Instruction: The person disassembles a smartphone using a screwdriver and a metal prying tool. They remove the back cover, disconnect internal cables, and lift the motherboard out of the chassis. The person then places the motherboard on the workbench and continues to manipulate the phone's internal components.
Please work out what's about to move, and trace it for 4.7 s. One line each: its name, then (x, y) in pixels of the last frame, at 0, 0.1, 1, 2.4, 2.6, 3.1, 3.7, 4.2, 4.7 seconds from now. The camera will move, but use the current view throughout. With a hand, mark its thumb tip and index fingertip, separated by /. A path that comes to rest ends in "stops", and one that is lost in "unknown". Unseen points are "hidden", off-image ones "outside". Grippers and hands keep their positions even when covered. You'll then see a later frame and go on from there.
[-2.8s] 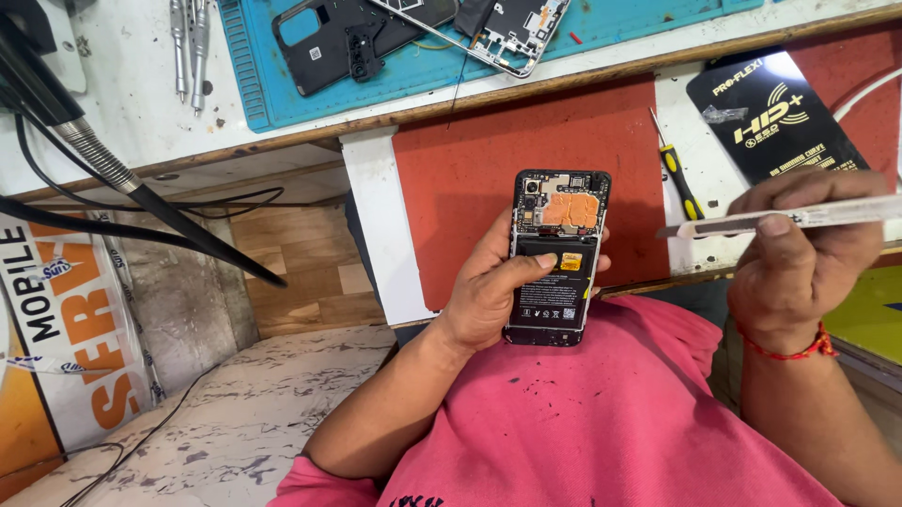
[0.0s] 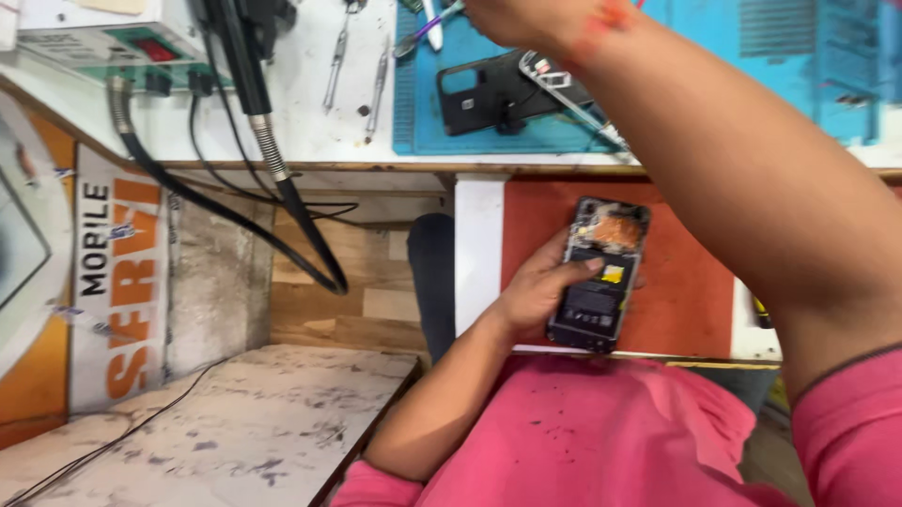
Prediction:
opened smartphone chassis with battery: (599, 275) (596, 282) (593, 279) (594, 279) (595, 280) (593, 282) (584, 283) (609, 295) (623, 293)
perforated metal tweezers: hidden hidden (723, 308) (758, 292) (715, 294) (704, 297) (686, 301) (745, 301) (750, 301)
motherboard with copper shield: (610, 227) (608, 234) (600, 233) (602, 232) (603, 234) (603, 235) (596, 234) (607, 254) (618, 267)
left hand: (599, 263)/(619, 230) (596, 270)/(615, 237) (593, 267)/(608, 238) (593, 266)/(610, 237) (594, 266)/(609, 237) (593, 268)/(610, 240) (584, 266)/(604, 244) (612, 292)/(618, 261) (627, 302)/(627, 266)

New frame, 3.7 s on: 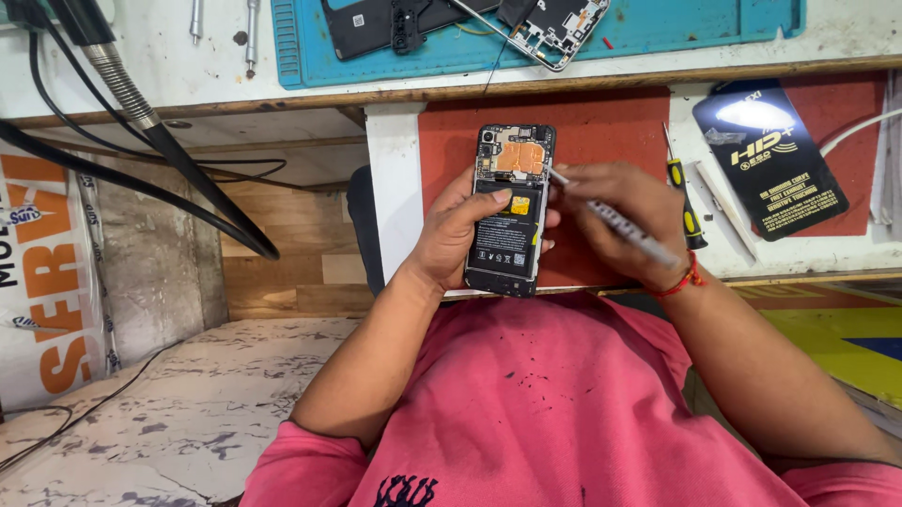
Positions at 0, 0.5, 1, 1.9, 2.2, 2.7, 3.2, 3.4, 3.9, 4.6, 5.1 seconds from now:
opened smartphone chassis with battery: (509, 211) (532, 220) (543, 215) (548, 215) (551, 214) (553, 210) (557, 209) (552, 211) (563, 191) (564, 186) (557, 219)
perforated metal tweezers: (615, 218) (674, 210) (684, 209) (657, 178) (653, 184) (654, 186) (690, 204) (684, 202) (695, 197) (688, 148) (745, 247)
motherboard with copper shield: (516, 155) (526, 175) (537, 187) (546, 193) (546, 192) (549, 181) (551, 173) (545, 177) (559, 160) (564, 150) (561, 160)
left hand: (505, 192)/(528, 165) (533, 216)/(540, 182) (548, 224)/(547, 185) (559, 229)/(551, 195) (557, 226)/(550, 195) (558, 217)/(556, 182) (562, 212)/(561, 176) (555, 215)/(551, 183) (568, 202)/(561, 165) (570, 190)/(565, 150) (561, 203)/(566, 175)
right hand: (573, 204)/(569, 191) (642, 198)/(633, 182) (650, 198)/(629, 190) (638, 172)/(619, 175) (631, 175)/(611, 175) (641, 179)/(624, 181) (644, 192)/(628, 188) (639, 189)/(623, 185) (653, 182)/(638, 175) (654, 149)/(635, 153) (679, 218)/(687, 203)

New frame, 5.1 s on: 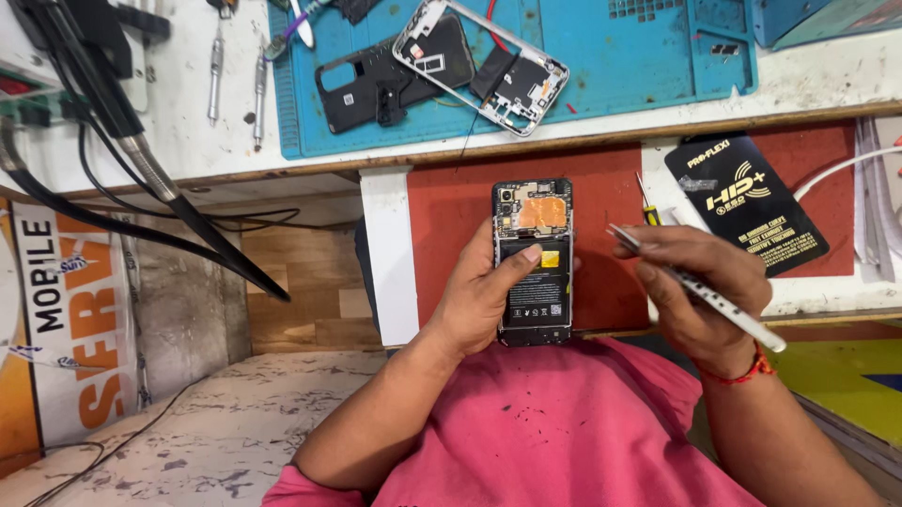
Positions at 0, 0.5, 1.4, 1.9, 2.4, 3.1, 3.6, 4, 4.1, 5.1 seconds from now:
opened smartphone chassis with battery: (534, 262) (544, 263) (541, 272) (552, 274) (540, 279) (540, 282) (536, 284) (519, 270) (517, 270) (541, 280)
perforated metal tweezers: (699, 289) (658, 283) (640, 296) (700, 244) (619, 215) stops
yellow and black screwdriver: (650, 214) (650, 214) (650, 214) (650, 214) (662, 227) (737, 226) (631, 202) stops
motherboard with copper shield: (534, 208) (545, 212) (549, 220) (559, 232) (550, 228) (554, 239) (548, 238) (529, 224) (526, 223) (549, 231)
left hand: (535, 248)/(541, 220) (546, 252)/(554, 224) (546, 257)/(554, 231) (550, 268)/(558, 234) (542, 265)/(552, 237) (542, 276)/(554, 248) (537, 274)/(550, 247) (522, 260)/(533, 235) (521, 257)/(533, 232) (541, 267)/(553, 240)
right hand: (642, 260)/(647, 246) (615, 256)/(620, 247) (596, 265)/(605, 256) (660, 247)/(670, 272) (666, 262)/(681, 240) (777, 243)/(774, 226) (692, 220)/(731, 191) (703, 237)/(709, 231) (773, 232)/(779, 229) (668, 255)/(691, 240)

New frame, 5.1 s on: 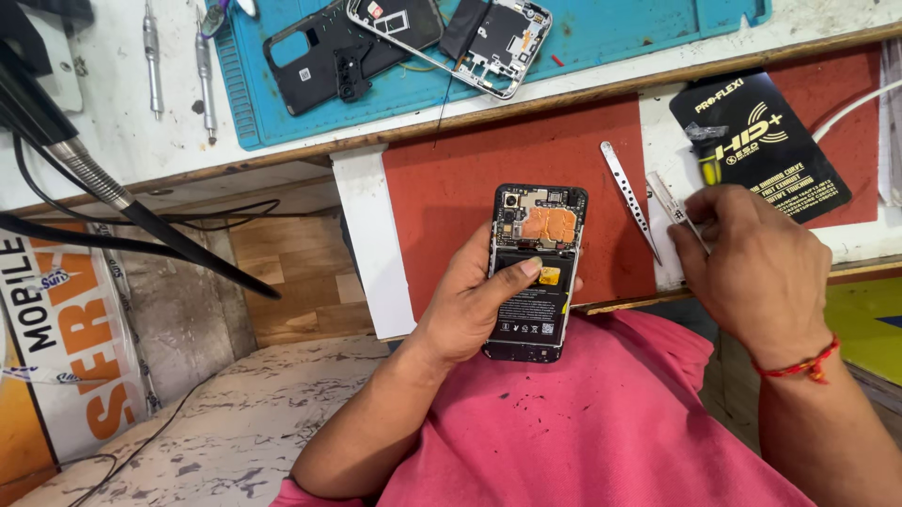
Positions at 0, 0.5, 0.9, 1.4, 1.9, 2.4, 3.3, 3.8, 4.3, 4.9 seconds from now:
opened smartphone chassis with battery: (536, 273) (539, 271) (548, 282) (548, 291) (546, 291) (545, 288) (549, 283) stops
white craft knife: (678, 215) (816, 248) (787, 236) (709, 260) (677, 271) (623, 308) (688, 215) (715, 282) (696, 290) (650, 304)
motherboard with copper shield: (541, 218) (545, 217) (555, 227) (558, 233) (554, 235) (552, 234) (558, 230) (553, 232) stops
left hand: (534, 260)/(547, 228) (539, 258)/(551, 226) (546, 272)/(560, 237) (547, 279)/(563, 239) (546, 279)/(562, 240) (546, 279)/(555, 237) (547, 275)/(566, 231) (544, 279)/(560, 235) (550, 278)/(558, 235) (557, 278)/(558, 236)
right hand: (676, 230)/(701, 212) (749, 224)/(765, 222) (708, 218)/(697, 206) (636, 221)/(656, 212) (625, 219)/(639, 213) (604, 229)/(616, 226) (650, 207)/(653, 211) (651, 233)/(678, 225) (632, 233)/(661, 237) (607, 234)/(633, 238)

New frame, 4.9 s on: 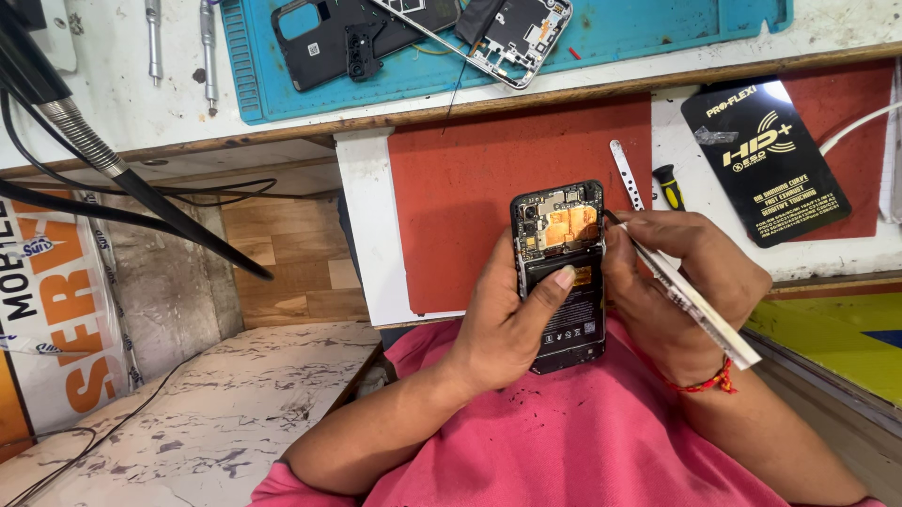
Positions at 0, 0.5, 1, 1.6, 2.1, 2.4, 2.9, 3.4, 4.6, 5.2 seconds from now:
opened smartphone chassis with battery: (561, 276) (565, 275) (564, 277) (562, 273) (553, 250) (560, 253) (550, 252) (529, 248) stops
white craft knife: (685, 293) (724, 229) (707, 221) (716, 204) (707, 265) (736, 190) (811, 162) outside outside (686, 122)
motherboard with copper shield: (558, 221) (562, 223) (564, 223) (571, 218) (560, 233) (583, 202) (653, 145) (487, 25) (463, 16) (462, 23)
left hand: (565, 270)/(568, 228) (563, 269)/(577, 221) (564, 265)/(586, 219) (564, 260)/(569, 225) (555, 244)/(558, 204) (564, 245)/(567, 203) (556, 239)/(559, 208) (528, 240)/(532, 206) (532, 239)/(542, 200) (532, 240)/(549, 212)
right hand: (619, 229)/(645, 233) (659, 219)/(674, 212) (658, 217)/(661, 215) (643, 204)/(630, 179) (621, 245)/(617, 232) (627, 207)/(638, 197) (706, 163)/(719, 153) outside outside (704, 197)/(701, 157)

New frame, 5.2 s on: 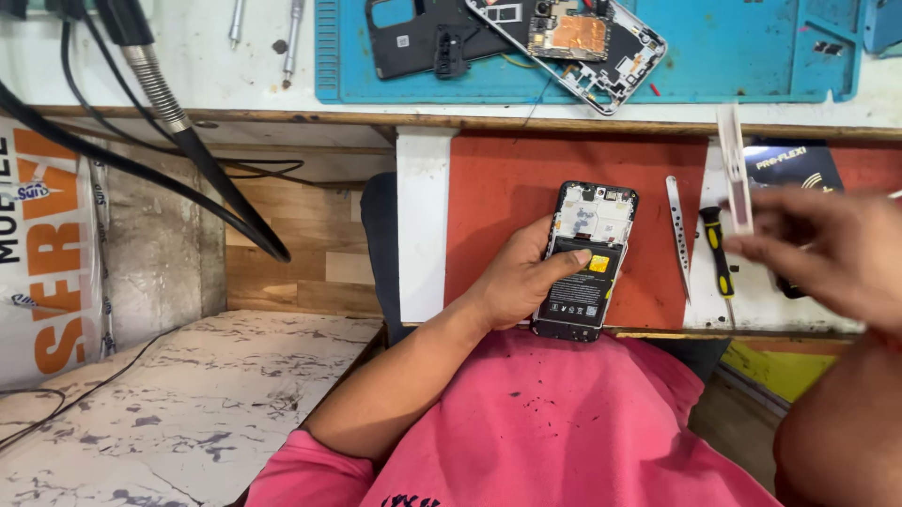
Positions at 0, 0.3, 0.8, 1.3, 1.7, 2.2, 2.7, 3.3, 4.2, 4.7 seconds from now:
opened smartphone chassis with battery: (584, 262) (587, 264) (577, 239) (572, 221) (558, 231) (554, 234) (555, 242) (569, 261) (556, 237) (553, 233)
white craft knife: (734, 172) (745, 210) (762, 206) (846, 281) (709, 243) (656, 276) (707, 275) (772, 257) (721, 262) (637, 260)
left hand: (586, 255)/(604, 232) (593, 255)/(606, 244) (584, 251)/(602, 211) (573, 261)/(572, 184) (569, 271)/(554, 200) (558, 281)/(556, 203) (557, 279)/(552, 214) (560, 280)/(556, 244) (554, 281)/(554, 208) (572, 275)/(556, 201)
right hand: (742, 242)/(741, 206) (753, 269)/(770, 252) (753, 261)/(773, 251) (797, 262)/(799, 273) (671, 229)/(652, 206) (636, 259)/(612, 230) (670, 238)/(689, 231) (730, 225)/(760, 218) (674, 239)/(677, 218) (627, 247)/(599, 219)

